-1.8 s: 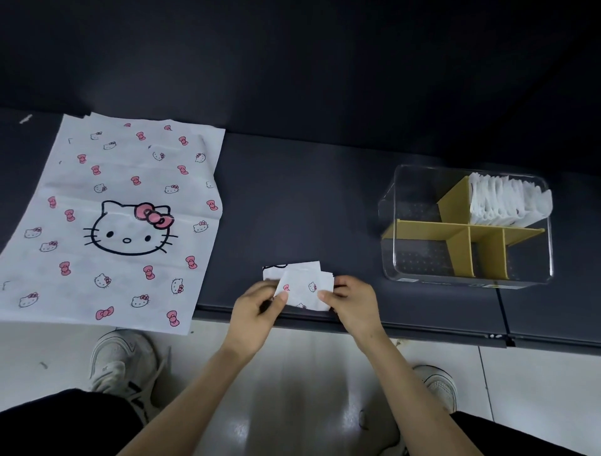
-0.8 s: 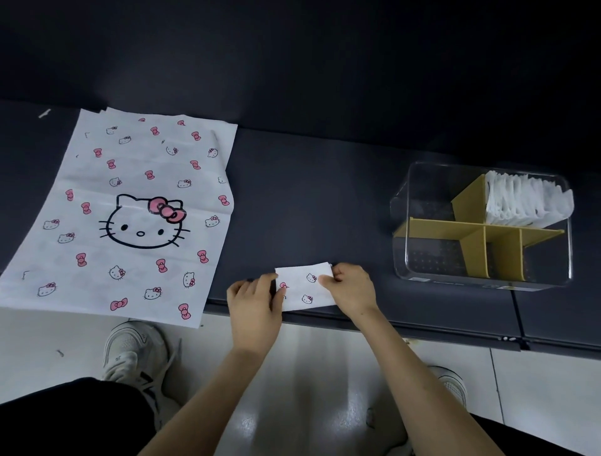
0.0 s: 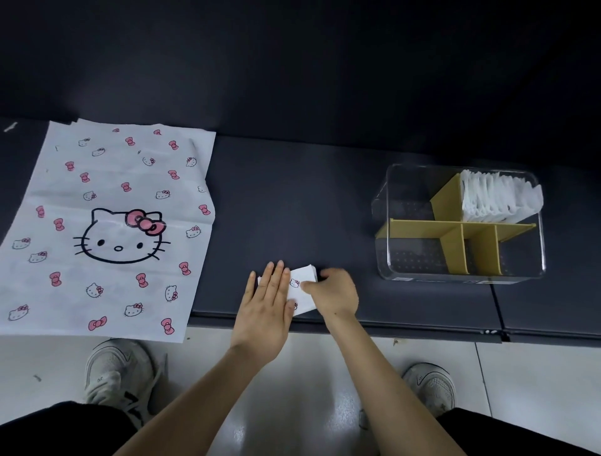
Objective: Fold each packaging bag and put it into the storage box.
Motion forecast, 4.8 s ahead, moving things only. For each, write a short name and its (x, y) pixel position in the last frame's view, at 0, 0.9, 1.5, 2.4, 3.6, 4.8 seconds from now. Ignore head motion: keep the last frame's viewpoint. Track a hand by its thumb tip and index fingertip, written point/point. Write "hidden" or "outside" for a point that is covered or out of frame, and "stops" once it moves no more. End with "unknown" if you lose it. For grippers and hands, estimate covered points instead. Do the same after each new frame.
white Hello Kitty packaging bag: (297, 290) (508, 263) (591, 206) (518, 201) hidden hidden
white Hello Kitty packaging bag: (117, 230) (117, 230) (117, 230) (117, 230) (170, 239) (191, 242)
left hand: (288, 293)/(281, 276) (497, 251)/(505, 241) (531, 203)/(524, 196) (510, 208)/(519, 191) (210, 283)/(215, 285) (175, 285)/(175, 286)
right hand: (305, 283)/(313, 282) (526, 260)/(520, 254) outside (527, 195)/(519, 215) (233, 311)/(228, 256) (226, 347)/(236, 266)

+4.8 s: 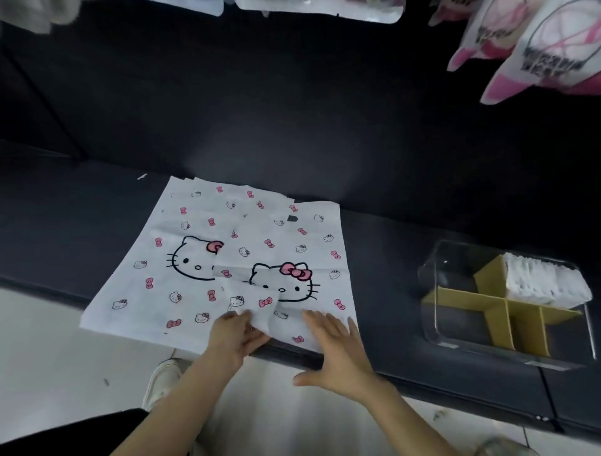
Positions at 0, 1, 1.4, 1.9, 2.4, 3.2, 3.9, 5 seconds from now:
white Hello Kitty packaging bag: (280, 280) (330, 305) (332, 302) (337, 309) (334, 310) (345, 323) (385, 305) (356, 307)
left hand: (253, 314)/(254, 315) (273, 284)/(272, 296) (268, 315)/(262, 284) (304, 330)/(302, 307) (327, 340)/(327, 320) (327, 347)/(326, 329) (359, 274)/(361, 281) (294, 309)/(288, 321)
right hand: (290, 376)/(303, 306) (354, 275)/(360, 274) (351, 327)/(357, 313) (356, 331)/(361, 313) (353, 331)/(360, 311) (392, 382)/(388, 387) (406, 289)/(404, 291) (383, 325)/(378, 325)

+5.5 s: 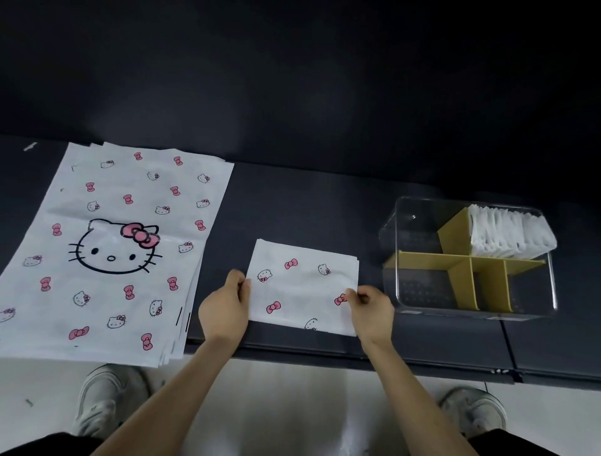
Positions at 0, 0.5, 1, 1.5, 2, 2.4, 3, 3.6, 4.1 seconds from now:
white Hello Kitty packaging bag: (302, 287) (304, 285) (299, 285) (302, 294) (296, 323) (296, 317) (295, 312) (300, 309) (301, 310)
left hand: (243, 279)/(239, 284) (262, 283)/(273, 261) (287, 295)/(281, 264) (286, 300)/(287, 266) (260, 331)/(280, 327) (286, 352)/(287, 351) (263, 307)/(243, 331) (260, 320)/(262, 297) (304, 310)/(291, 281)
right hand: (351, 289)/(349, 301) (349, 286)/(347, 299) (305, 299)/(306, 283) (332, 270)/(341, 260) (333, 337)/(339, 331) (327, 345)/(328, 345) (322, 312)/(328, 318) (327, 310)/(346, 317) (338, 313)/(360, 297)

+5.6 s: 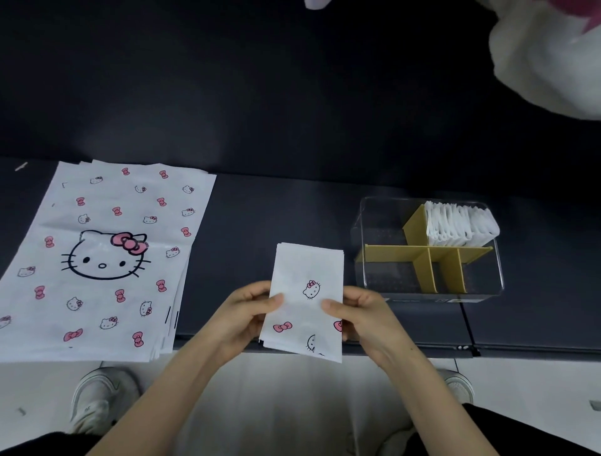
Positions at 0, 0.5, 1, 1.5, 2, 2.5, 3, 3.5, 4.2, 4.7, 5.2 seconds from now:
white Hello Kitty packaging bag: (305, 301) (317, 305) (383, 269) (429, 215) (371, 216) (367, 216) (368, 221) (375, 225) stops
white Hello Kitty packaging bag: (103, 257) (103, 257) (103, 257) (103, 257) (103, 257) (103, 257) (103, 257) (161, 267) (210, 270) (275, 283) (272, 285)
left hand: (286, 299)/(294, 292) (283, 280)/(295, 283) (365, 256)/(360, 229) (375, 232)/(364, 204) (347, 246)/(347, 227) (317, 249)/(324, 237) (205, 287)/(196, 273) (180, 386)/(183, 337) (158, 194)/(155, 174) (219, 276)/(217, 270) (215, 353)/(222, 328)
right hand: (321, 303)/(314, 295) (348, 291)/(342, 289) (400, 259)/(395, 256) (441, 212)/(462, 229) (360, 217)/(373, 227) (355, 217)/(365, 220) (360, 225)/(381, 209) (202, 277)/(213, 261) (255, 218)/(251, 228) (323, 227)/(322, 228) (283, 324)/(288, 317)

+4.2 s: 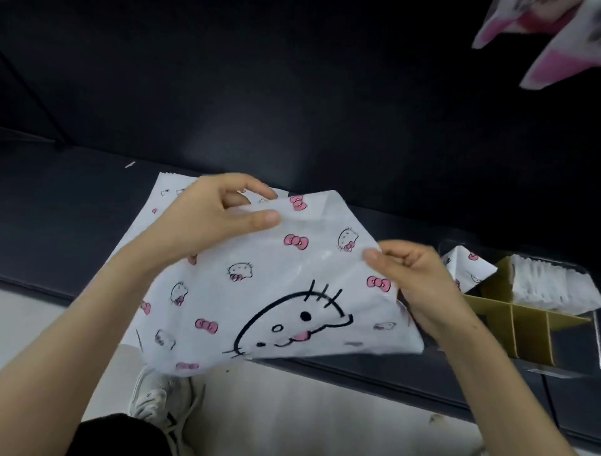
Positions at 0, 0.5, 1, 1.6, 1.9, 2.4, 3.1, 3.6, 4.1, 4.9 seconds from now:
white Hello Kitty packaging bag: (282, 287) (331, 307) (327, 310) (319, 310) (317, 304) (320, 320) (318, 319) (321, 319) (326, 317) (370, 208)
left hand: (292, 220)/(283, 199) (298, 296)/(288, 288) (276, 370)/(282, 345) (255, 305)/(248, 315) (241, 299)/(244, 313) (256, 310)/(241, 295) (313, 350)/(303, 320) (316, 354)/(303, 322) (316, 352)/(322, 345) (335, 171)/(350, 176)
right hand: (363, 252)/(354, 261) (395, 262)/(392, 262) (345, 355)/(348, 349) (385, 290)/(360, 306) (374, 326)/(372, 331) (383, 344)/(396, 355) (394, 350)/(398, 338) (365, 388)/(366, 358) (378, 365)/(373, 371) (445, 213)/(445, 210)

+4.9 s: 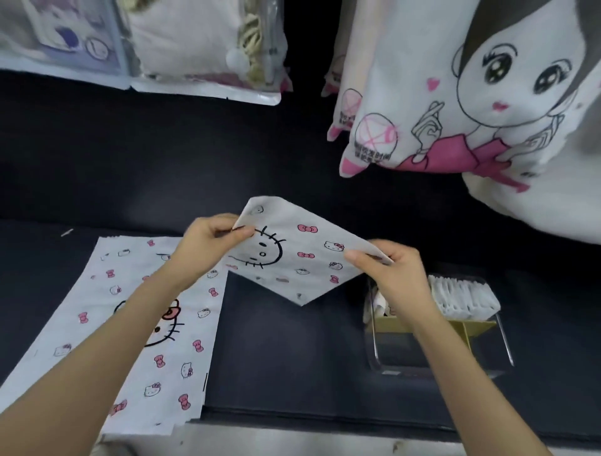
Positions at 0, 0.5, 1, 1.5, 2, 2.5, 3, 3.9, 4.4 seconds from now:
white Hello Kitty packaging bag: (300, 252) (285, 357) (281, 362) (284, 364) (284, 364) (282, 363) (283, 365) (287, 381) (288, 367)
left hand: (256, 227)/(265, 232) (236, 372)/(236, 390) (232, 358)/(231, 371) (225, 377)/(226, 356) (250, 374)/(253, 349) (257, 381)/(254, 351) (257, 381)/(255, 351) (257, 410)/(284, 401) (259, 365)/(248, 392)
right hand: (345, 254)/(342, 252) (316, 379)/(314, 368) (319, 377)/(322, 388) (323, 380)/(325, 386) (324, 380)/(327, 387) (282, 380)/(284, 363) (303, 343)/(309, 321) (325, 401)/(336, 384) (312, 369)/(325, 382)

